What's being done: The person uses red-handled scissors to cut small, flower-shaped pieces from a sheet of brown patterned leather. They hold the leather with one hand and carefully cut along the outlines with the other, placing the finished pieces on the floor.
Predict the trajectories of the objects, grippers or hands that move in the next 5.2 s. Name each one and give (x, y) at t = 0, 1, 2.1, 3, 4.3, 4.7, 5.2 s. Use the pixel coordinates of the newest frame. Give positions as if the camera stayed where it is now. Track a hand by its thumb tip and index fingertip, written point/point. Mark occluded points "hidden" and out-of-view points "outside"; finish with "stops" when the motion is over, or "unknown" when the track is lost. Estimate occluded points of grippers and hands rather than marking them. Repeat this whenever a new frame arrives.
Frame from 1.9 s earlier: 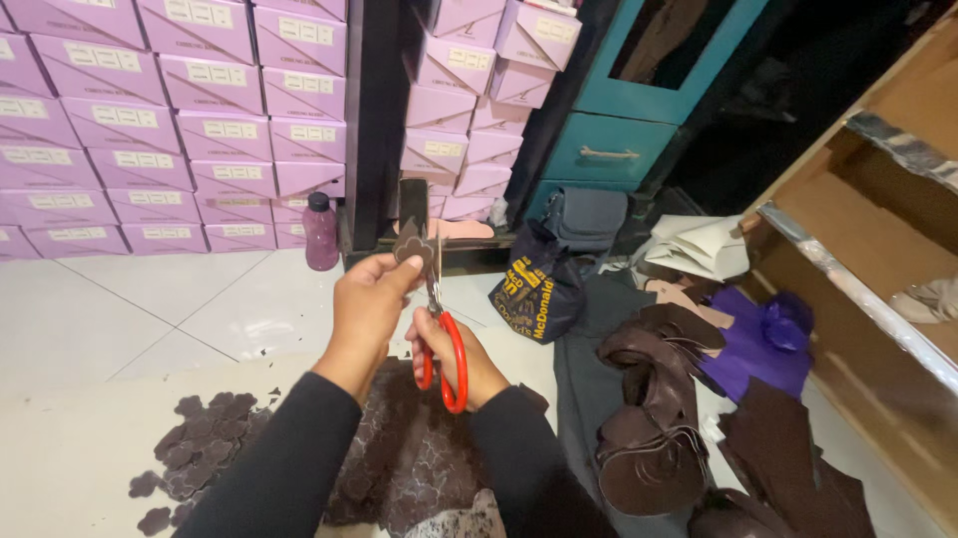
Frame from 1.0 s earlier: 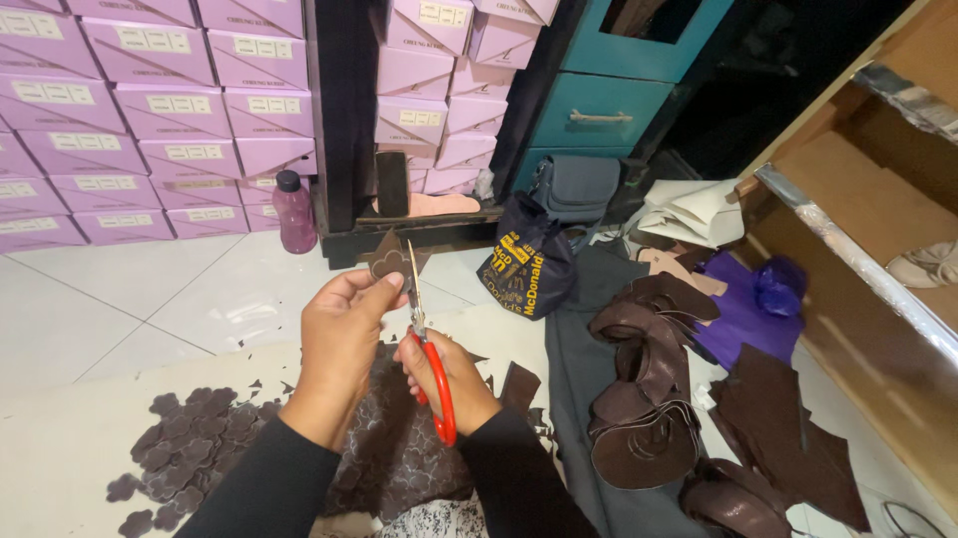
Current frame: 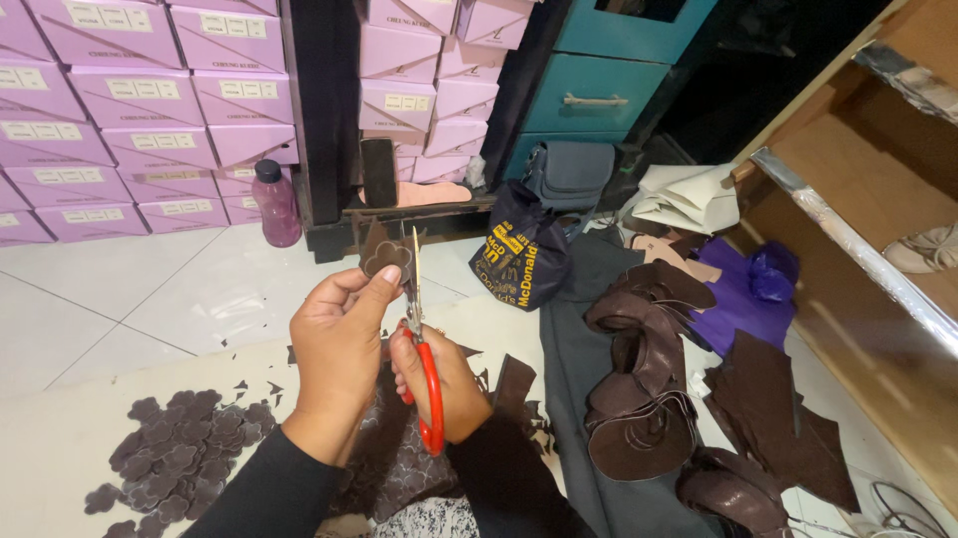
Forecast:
red-handled scissors: (418, 336) (417, 362) (423, 376) (422, 376) (439, 392) stops
small brown leather flower piece: (388, 259) (366, 274) (370, 291) (376, 311) (388, 315) (392, 316) (401, 318)
left hand: (387, 278)/(386, 276) (368, 293)/(364, 289) (376, 305)/(370, 296) (380, 315)/(373, 315) (393, 321)/(383, 321) (396, 319)/(386, 319) (410, 325)/(419, 326)
right hand: (398, 339)/(392, 360) (400, 369)/(404, 398) (404, 381)/(409, 408) (401, 381)/(410, 416) (423, 402)/(430, 429) (426, 399)/(436, 432) (424, 401)/(425, 427)

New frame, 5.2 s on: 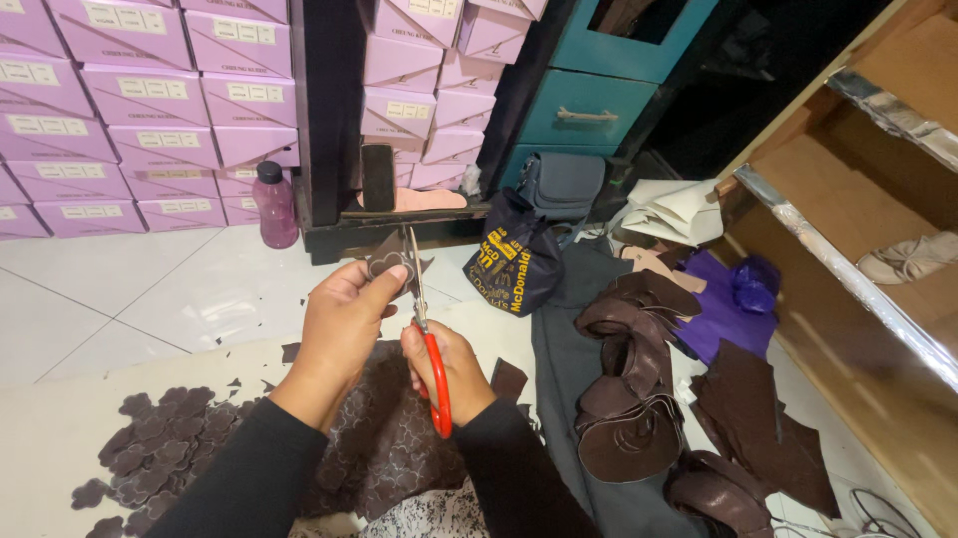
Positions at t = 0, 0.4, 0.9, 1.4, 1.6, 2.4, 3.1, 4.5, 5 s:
right hand: (407, 330)/(407, 357) (407, 332)/(417, 363) (409, 335)/(416, 366) (411, 337)/(417, 370) (409, 339)/(422, 373) (415, 337)/(426, 371) (415, 341)/(421, 370) stops

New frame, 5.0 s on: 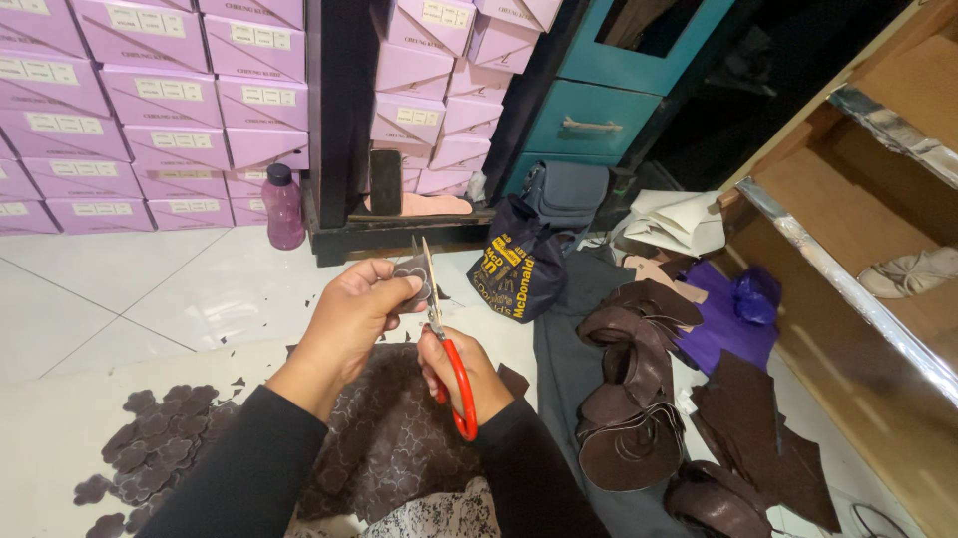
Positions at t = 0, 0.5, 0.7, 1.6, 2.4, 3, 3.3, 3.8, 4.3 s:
right hand: (429, 334)/(427, 365) (433, 334)/(427, 364) (431, 340)/(430, 368) (428, 335)/(440, 369) (421, 344)/(444, 375) (425, 328)/(439, 366) (428, 334)/(440, 369) (425, 332)/(441, 367) (423, 336)/(433, 372)

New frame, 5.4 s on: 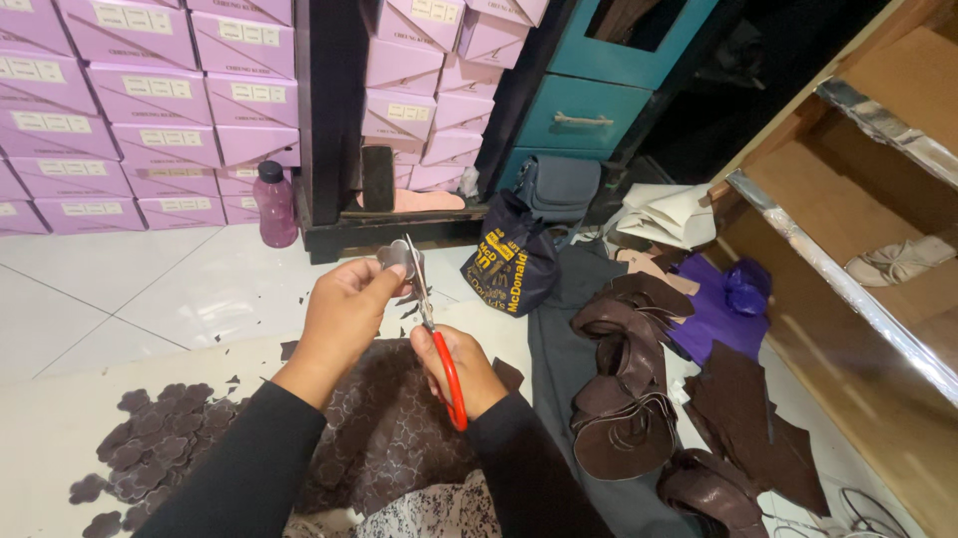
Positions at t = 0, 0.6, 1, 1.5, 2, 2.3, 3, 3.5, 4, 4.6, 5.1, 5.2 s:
small brown leather flower piece: (395, 260) (397, 254) (399, 258) (389, 267) (400, 270) (401, 271) (403, 276) (412, 282) (417, 283) (409, 285) stops
left hand: (400, 272)/(403, 286) (399, 264)/(406, 274) (401, 267)/(393, 287) (395, 269)/(397, 266) (404, 274)/(406, 271) (406, 272)/(410, 270) (401, 273)/(403, 266) (409, 277)/(407, 276) stops

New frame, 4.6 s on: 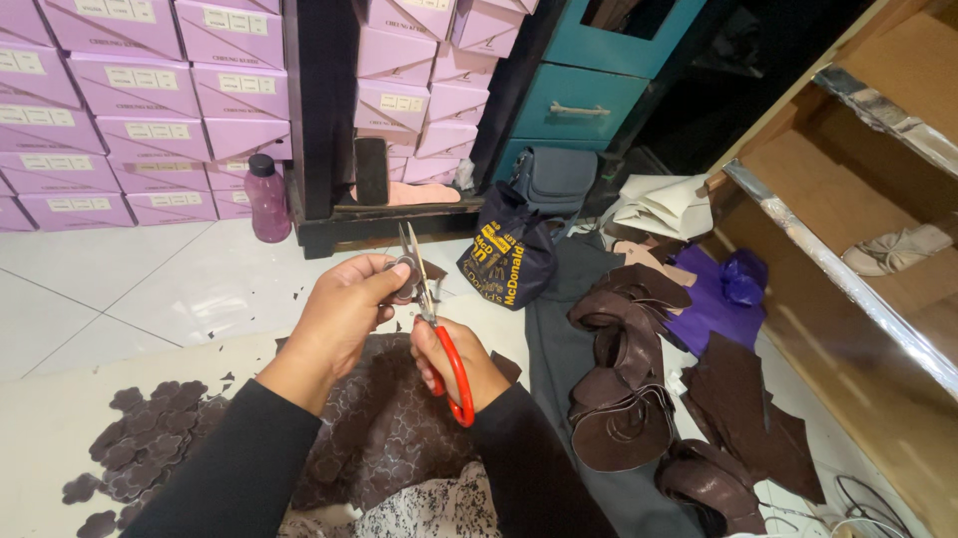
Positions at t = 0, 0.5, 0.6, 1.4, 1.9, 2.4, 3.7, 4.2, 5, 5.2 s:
small brown leather flower piece: (404, 278) (400, 276) (399, 276) (391, 277) (401, 279) (391, 279) (387, 270) (380, 264) hidden hidden
left hand: (403, 267)/(408, 276) (401, 269)/(408, 272) (402, 270)/(408, 273) (392, 267)/(393, 270) (401, 272)/(405, 278) (396, 267)/(402, 275) (399, 269)/(406, 267) (395, 272)/(397, 266) (247, 313)/(240, 334) (162, 357)/(83, 348)
right hand: (421, 323)/(419, 354) (421, 326)/(423, 356) (420, 328)/(422, 356) (415, 327)/(429, 358) (416, 327)/(422, 355) (414, 331)/(419, 361) (415, 325)/(426, 357) (424, 313)/(428, 349) (402, 334)/(415, 348) (401, 335)/(417, 353)

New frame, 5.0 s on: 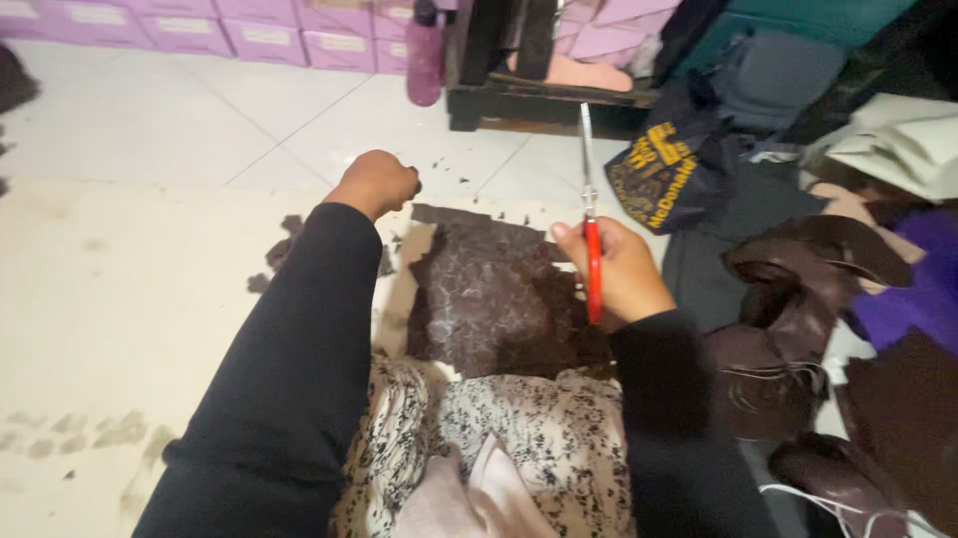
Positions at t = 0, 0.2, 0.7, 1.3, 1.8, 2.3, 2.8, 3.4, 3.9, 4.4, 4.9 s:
red-handled scissors: (590, 214) (594, 219) (663, 270) (682, 314) (678, 329) (672, 327) (705, 243) (713, 187) (628, 240) (627, 233) (637, 227)
small brown leather piece with flower outline: hidden hidden hidden hidden hidden (468, 322) (645, 212) (602, 192) (633, 128) (638, 124) (644, 133)
left hand: (411, 174)/(402, 193) (339, 199)/(283, 176) (429, 293)/(424, 292) (447, 379)/(423, 345) (465, 354)/(448, 321) (471, 314)/(468, 312) (608, 210)/(628, 199) (601, 192)/(604, 186) (620, 143)/(622, 144) (638, 145)/(625, 141) (635, 154)/(631, 151)
right hand: (560, 230)/(567, 249) (561, 231)/(570, 254) (628, 281)/(635, 302) (635, 324)/(639, 342) (628, 344)/(635, 362) (629, 342)/(637, 364) (700, 215)/(667, 239) (637, 197)/(667, 201) (587, 241)/(583, 262) (608, 229)/(582, 243) (627, 224)/(586, 244)

